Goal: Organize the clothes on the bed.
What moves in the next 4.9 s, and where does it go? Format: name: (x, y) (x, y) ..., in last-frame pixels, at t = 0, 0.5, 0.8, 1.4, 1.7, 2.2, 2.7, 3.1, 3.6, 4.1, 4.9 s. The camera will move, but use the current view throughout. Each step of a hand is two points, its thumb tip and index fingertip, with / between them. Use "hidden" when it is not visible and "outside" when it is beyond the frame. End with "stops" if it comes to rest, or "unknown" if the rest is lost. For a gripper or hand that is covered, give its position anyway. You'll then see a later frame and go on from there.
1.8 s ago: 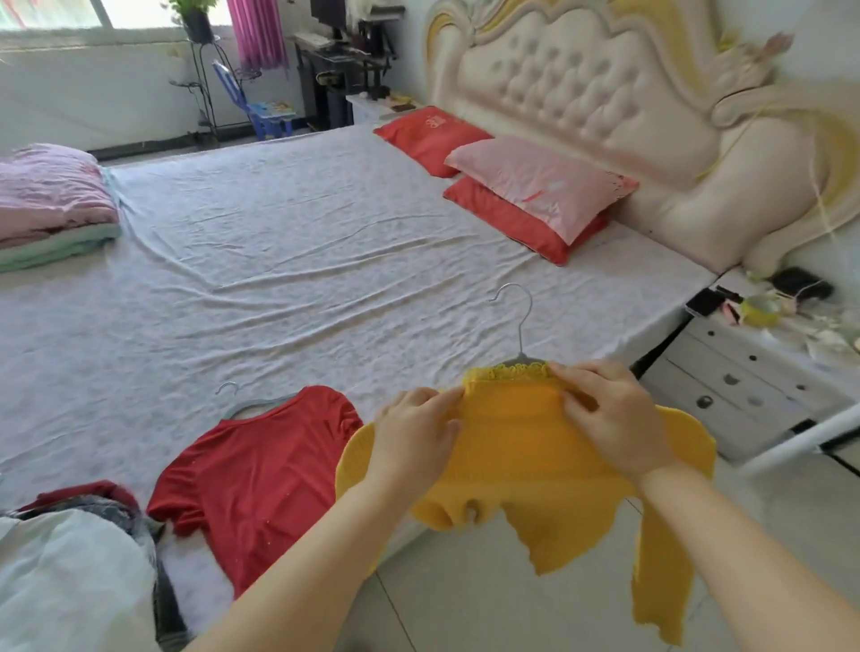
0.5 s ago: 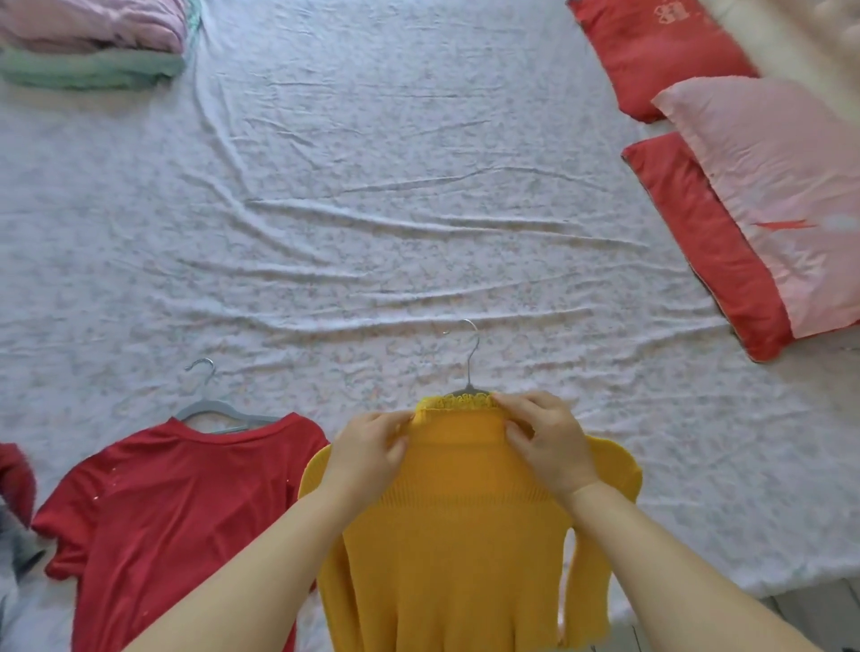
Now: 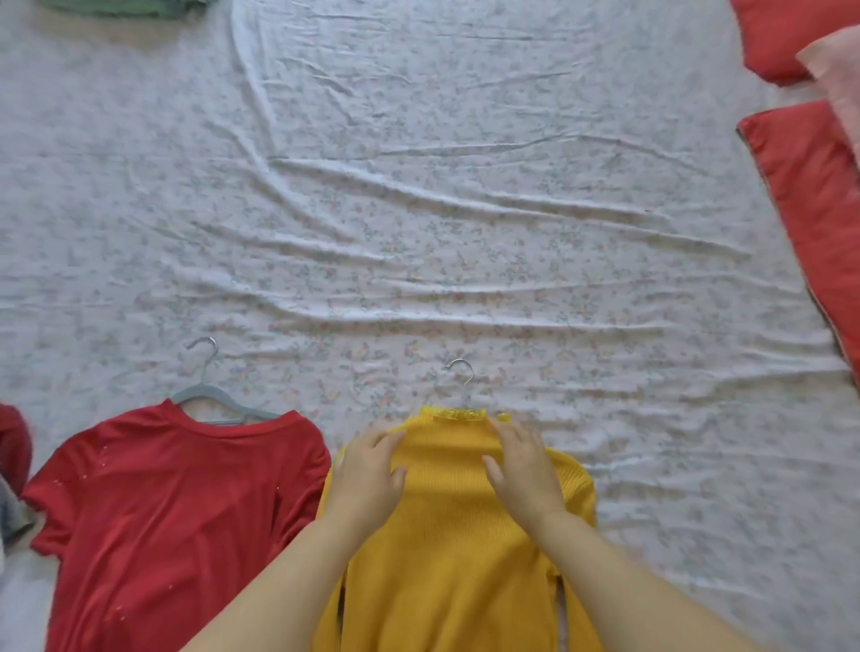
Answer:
yellow ribbed sweater on hanger: (450, 544) (442, 592) stops
left hand: (403, 455)/(403, 416) (356, 505)/(344, 454) outside/(206, 590) outside outside outside outside outside outside outside unknown
right hand: (484, 449)/(490, 411) (458, 516)/(461, 464) (386, 612)/(379, 545) outside outside outside outside outside outside outside unknown

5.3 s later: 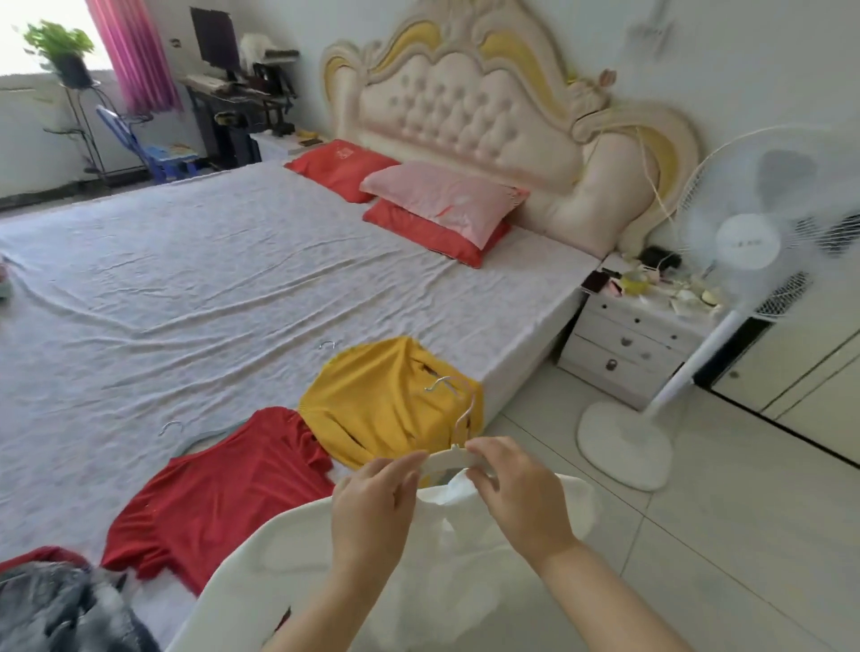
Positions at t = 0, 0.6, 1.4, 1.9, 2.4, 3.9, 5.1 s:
plain white collared shirt on hanger: (437, 578) (545, 426) (546, 316) (502, 308) (485, 315) (465, 351) (465, 351)
left hand: (411, 478)/(423, 456) (528, 332)/(536, 319) (538, 257)/(535, 246) (475, 249)/(472, 242) (450, 257)/(443, 252) (449, 359)/(426, 366) outside
right hand: (465, 480)/(466, 451) (567, 335)/(565, 318) (557, 250)/(553, 240) (492, 240)/(487, 232) (461, 251)/(455, 248) (443, 323)/(425, 331) (201, 620)/outside

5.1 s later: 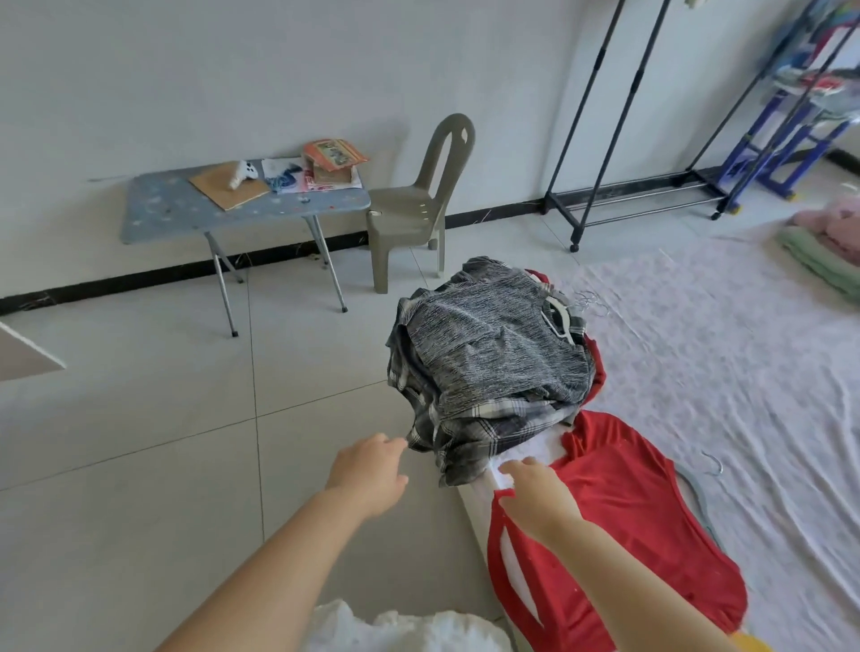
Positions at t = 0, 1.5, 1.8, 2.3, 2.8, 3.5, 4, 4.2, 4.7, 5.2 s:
heather gray T-shirt on hanger: (486, 343) (486, 343) (497, 353) (498, 339) (475, 321) (435, 424) (468, 563) (503, 568) (570, 545) (588, 543)
left hand: (407, 468)/(404, 436) (527, 270)/(537, 268) (533, 283)/(541, 282) (542, 272)/(553, 267) (520, 249)/(539, 248) (481, 327)/(503, 326) (513, 473)/(549, 480) (554, 476)/(594, 483) (667, 442)/(705, 448) (700, 437)/(724, 436)
right hand: (511, 490)/(499, 464) (551, 314)/(549, 317) (559, 313)/(569, 312) (562, 303)/(565, 302) (524, 271)/(534, 257) (485, 379)/(509, 360) (530, 562)/(559, 545) (588, 565)/(615, 546) (726, 517)/(742, 497) (749, 491)/(756, 474)

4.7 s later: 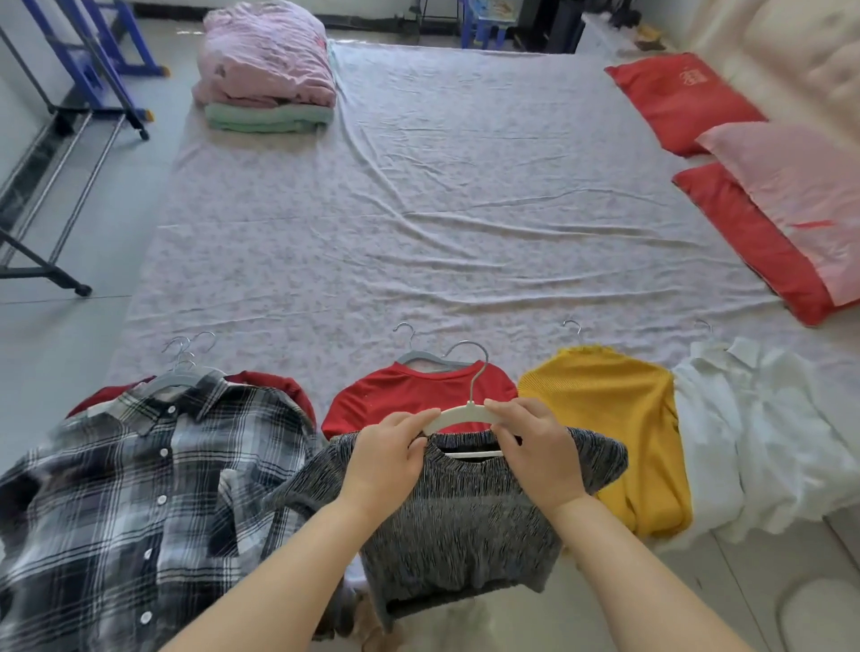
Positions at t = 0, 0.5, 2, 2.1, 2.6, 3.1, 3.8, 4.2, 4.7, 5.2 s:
heather gray T-shirt on hanger: (457, 524) (446, 459) (442, 437) stops
black and white plaid shirt on hanger: (148, 518) (148, 518) (148, 518) (148, 518) (148, 518) (179, 501) (127, 503) (50, 621) outside outside
left hand: (420, 436)/(436, 402) (406, 369)/(409, 344) (189, 454)/(172, 434) (140, 461)/(126, 438) (47, 449)/(46, 424) (110, 427)/(108, 408) (84, 418)/(100, 396) (50, 512)/(65, 488) outside outside
right hand: (500, 426)/(487, 401) (459, 357)/(447, 342) (293, 436)/(283, 416) (249, 447)/(246, 426) (154, 420)/(156, 412) (178, 386)/(187, 370) (125, 419)/(118, 411) (108, 512)/(107, 481) outside outside

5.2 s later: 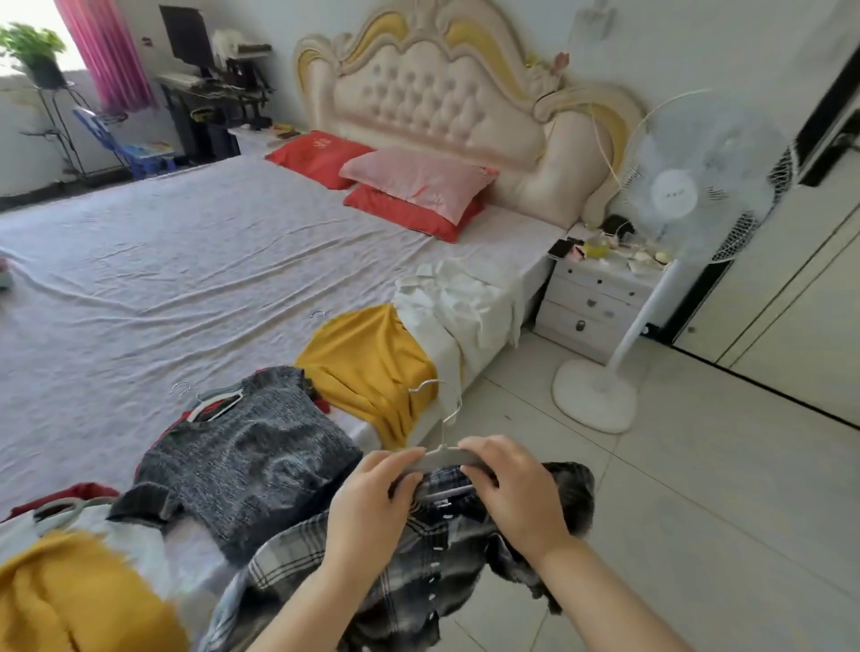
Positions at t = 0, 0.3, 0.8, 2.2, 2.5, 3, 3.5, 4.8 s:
black and white plaid shirt on hanger: (430, 558) (493, 491) (530, 391) (473, 272) (461, 280) (454, 302) (464, 305) (464, 305)
left hand: (413, 476)/(424, 450) (489, 397)/(496, 372) (529, 287)/(531, 270) (447, 205)/(443, 198) (426, 215)/(419, 210) (424, 241)/(411, 240) (426, 244)/(412, 248) (331, 503)/(298, 528)
right hand: (465, 475)/(461, 446) (530, 399)/(526, 373) (558, 290)/(553, 271) (461, 200)/(453, 192) (436, 210)/(428, 207) (429, 238)/(422, 241) (437, 236)/(426, 239) (306, 433)/(286, 450)

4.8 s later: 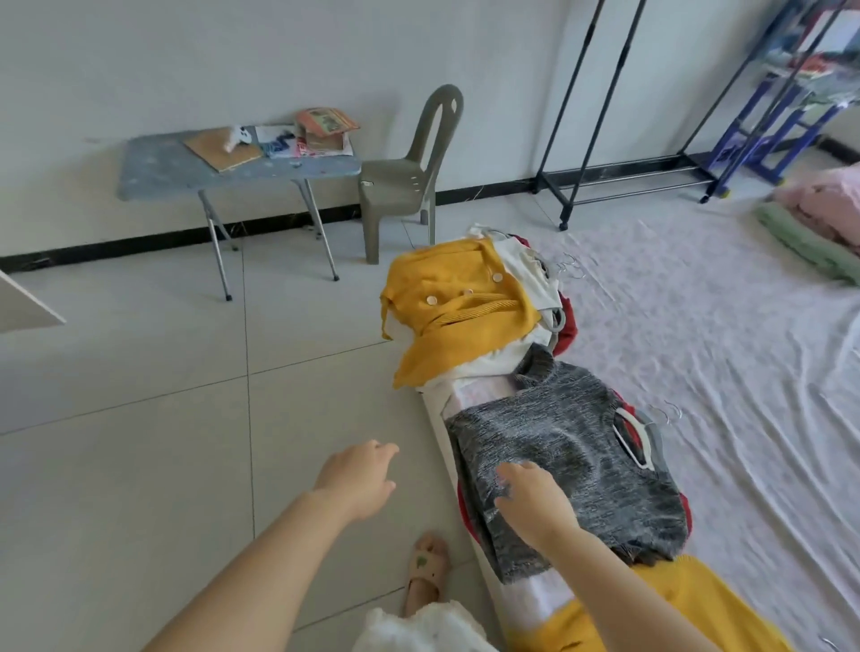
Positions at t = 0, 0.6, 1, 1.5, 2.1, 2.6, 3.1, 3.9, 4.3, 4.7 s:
yellow and white buttoned top on hanger: (464, 302) (464, 302) (464, 302) (464, 302) (470, 324) (477, 307) (468, 280) (411, 279) (371, 381) (327, 585)
left hand: (394, 475)/(397, 440) (398, 295)/(404, 281) (420, 227)/(429, 224) (476, 217)/(485, 215) (513, 231)/(522, 232) (523, 227)/(534, 226) (512, 210)/(525, 211) (436, 201)/(456, 182) (401, 296)/(417, 294) (354, 491)/(401, 509)
right hand: (500, 490)/(494, 463) (475, 325)/(477, 313) (473, 267)/(483, 261) (511, 254)/(511, 256) (547, 267)/(557, 266) (551, 257)/(552, 258) (517, 222)/(520, 217) (430, 219)/(451, 188) (388, 332)/(410, 312) (348, 599)/(375, 570)

